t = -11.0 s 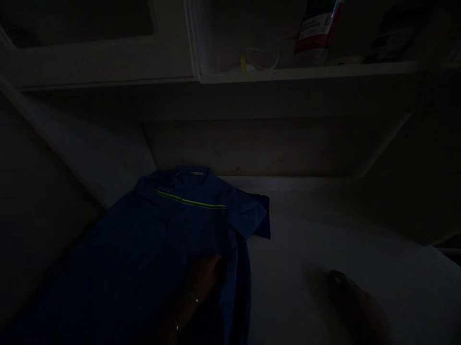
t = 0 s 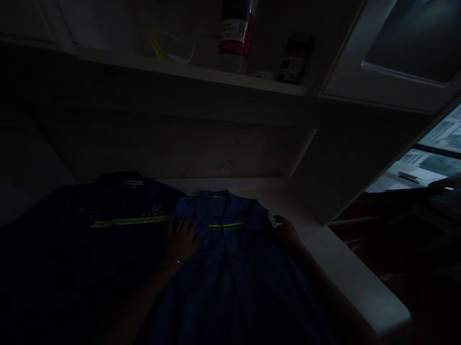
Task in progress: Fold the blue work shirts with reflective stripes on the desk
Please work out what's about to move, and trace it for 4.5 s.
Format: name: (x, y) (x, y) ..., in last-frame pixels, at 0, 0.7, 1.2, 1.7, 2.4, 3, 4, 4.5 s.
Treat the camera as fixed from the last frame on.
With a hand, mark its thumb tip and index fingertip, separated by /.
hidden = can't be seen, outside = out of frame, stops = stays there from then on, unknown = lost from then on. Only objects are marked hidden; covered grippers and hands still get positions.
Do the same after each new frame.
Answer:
lighter blue work shirt with reflective stripe: (230, 276) (223, 267) (214, 266) (216, 267) (219, 262) (229, 267) (224, 271) (224, 273)
left hand: (201, 233)/(201, 224) (267, 252)/(269, 248) (251, 240)/(243, 237) (251, 251)/(254, 249) (252, 252)/(254, 250) (222, 236)/(224, 230) (205, 235)/(205, 225) (205, 235)/(205, 225)
right hand: (273, 226)/(271, 217) (242, 206)/(239, 208) (234, 211)/(235, 211) (232, 211)/(235, 211) (237, 215)/(236, 215) (238, 219)/(238, 211) (231, 231)/(232, 220) (232, 228)/(233, 218)

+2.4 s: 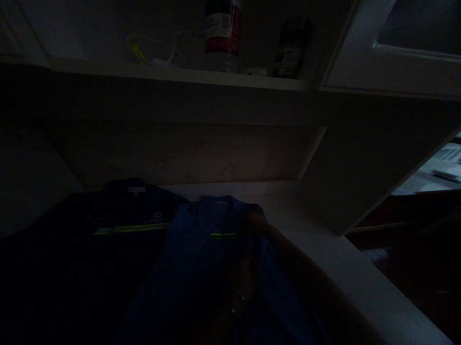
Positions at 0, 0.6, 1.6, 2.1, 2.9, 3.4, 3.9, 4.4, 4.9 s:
lighter blue work shirt with reflective stripe: (220, 273) (229, 280) (224, 284) (224, 286) (228, 284) stops
left hand: (255, 264)/(258, 262) (221, 246)/(224, 239) (205, 244)/(205, 232) (205, 244)/(205, 232) unknown
right hand: (240, 222)/(239, 222) (240, 227)/(241, 218) (232, 240)/(234, 228) (234, 237)/(236, 225) (239, 224)/(242, 214) unknown

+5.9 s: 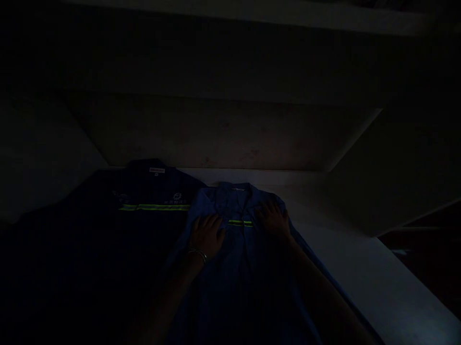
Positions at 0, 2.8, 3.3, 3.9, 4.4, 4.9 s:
lighter blue work shirt with reflective stripe: (245, 267) (253, 249) (251, 244) (273, 235) (284, 227) (292, 225)
left hand: (224, 230)/(224, 220) (194, 199)/(195, 199) (199, 235)/(190, 224) (240, 236)/(238, 222) (256, 227)/(251, 215) (261, 223)/(257, 213)
right hand: (257, 211)/(261, 203) (303, 208)/(305, 193) (280, 231)/(283, 220) (300, 223)/(298, 213) (309, 215)/(309, 206) (315, 212)/(314, 203)

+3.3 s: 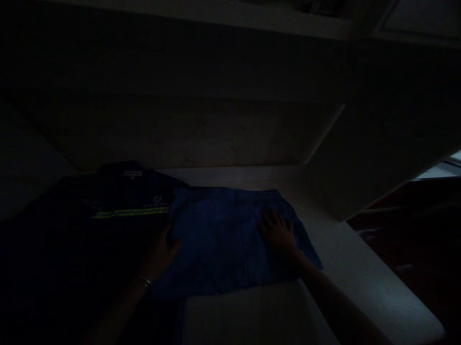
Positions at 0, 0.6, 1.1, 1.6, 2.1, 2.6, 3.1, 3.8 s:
lighter blue work shirt with reflective stripe: (232, 240) (254, 229) (265, 220) (272, 217) (276, 217) (279, 213) (273, 214) (273, 214)
left hand: (179, 236)/(171, 227) (221, 233)/(219, 219) (236, 223)/(232, 212) (242, 218)/(239, 209) (242, 218)/(239, 209) (242, 218)/(239, 209) (184, 236)/(181, 225) unknown
right hand: (260, 225)/(263, 213) (279, 215)/(278, 205) (288, 207)/(288, 198) (293, 204)/(293, 195) (293, 205)/(292, 197) (279, 235)/(273, 230) (258, 265)/(253, 258) (243, 259)/(242, 256)

